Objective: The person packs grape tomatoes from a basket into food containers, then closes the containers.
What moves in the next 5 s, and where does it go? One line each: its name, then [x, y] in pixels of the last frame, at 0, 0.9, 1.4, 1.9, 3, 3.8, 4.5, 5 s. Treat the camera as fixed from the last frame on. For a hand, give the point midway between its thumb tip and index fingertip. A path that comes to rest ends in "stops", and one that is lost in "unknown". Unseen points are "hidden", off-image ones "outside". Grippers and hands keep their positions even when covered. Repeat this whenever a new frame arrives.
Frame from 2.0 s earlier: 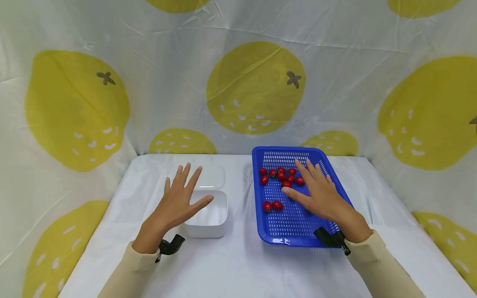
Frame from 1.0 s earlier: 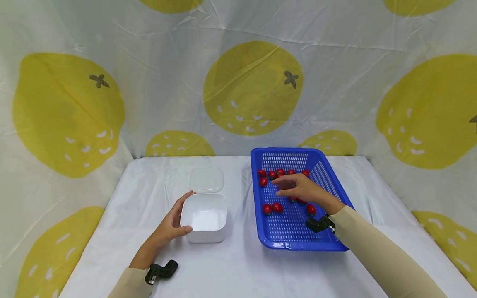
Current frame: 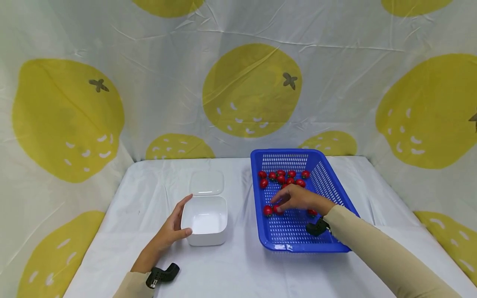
red grape tomato: [278, 209] [278, 209] [277, 207] [274, 198] [247, 191] [228, 197] [217, 206] [211, 218]
right hand: [280, 208] [281, 210] [280, 208] [277, 198] [253, 188] [234, 196] [227, 204] [226, 205]

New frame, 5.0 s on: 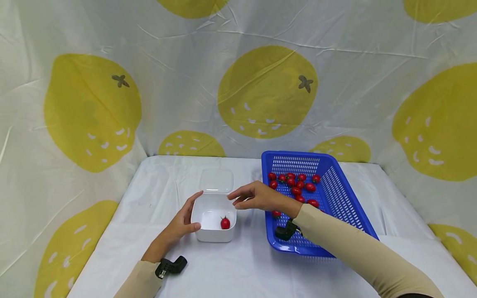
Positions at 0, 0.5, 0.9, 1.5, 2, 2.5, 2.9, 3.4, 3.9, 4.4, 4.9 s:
right hand: [237, 203] [237, 203] [241, 202] [260, 196] [274, 193] [278, 192] [278, 197] [279, 205] [279, 209] stops

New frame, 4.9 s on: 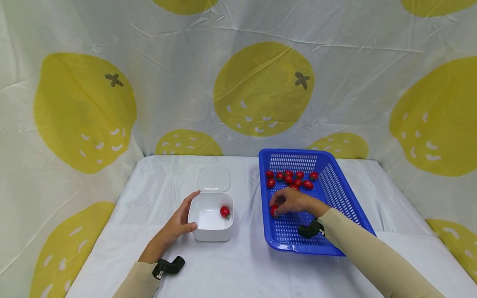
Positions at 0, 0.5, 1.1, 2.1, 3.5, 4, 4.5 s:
red grape tomato: [274, 210] [274, 206] [274, 195] [264, 177] [231, 197] [230, 200] [206, 222]
right hand: [278, 211] [278, 208] [276, 197] [268, 179] [237, 197] [235, 201] [235, 201]

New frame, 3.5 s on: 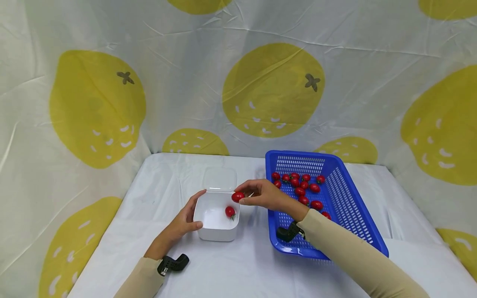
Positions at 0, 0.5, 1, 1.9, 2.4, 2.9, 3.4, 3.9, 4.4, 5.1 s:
red grape tomato: [238, 197] [237, 201] [213, 221] stops
right hand: [243, 197] [241, 201] [241, 201] [243, 194] [260, 189] [278, 187] [293, 187] [305, 188] [309, 191] [309, 198]

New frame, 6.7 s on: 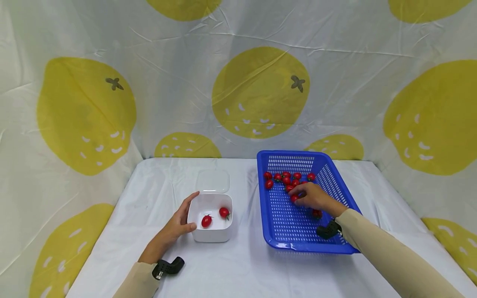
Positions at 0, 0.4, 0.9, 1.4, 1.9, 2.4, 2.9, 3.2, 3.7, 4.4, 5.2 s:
red grape tomato: [294, 199] [294, 195] [289, 192] [283, 183] [270, 181] [259, 179] [251, 182] [245, 184] [234, 192] [231, 198] [200, 226]
right hand: [298, 199] [297, 196] [292, 193] [285, 183] [273, 180] [263, 180] [254, 181] [248, 183] [238, 191] [235, 198] [235, 202]

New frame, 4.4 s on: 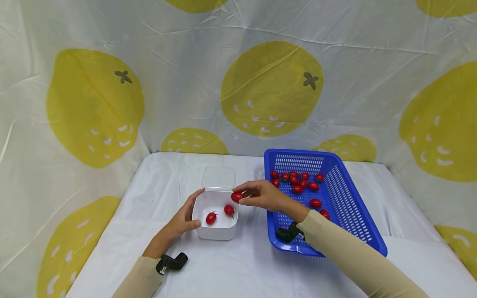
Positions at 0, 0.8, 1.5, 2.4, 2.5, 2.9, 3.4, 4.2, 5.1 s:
red grape tomato: [237, 197] [205, 224] stops
right hand: [242, 197] [241, 202] [242, 200] [265, 189] [268, 188] [277, 186] [288, 189] [307, 194] [316, 201]

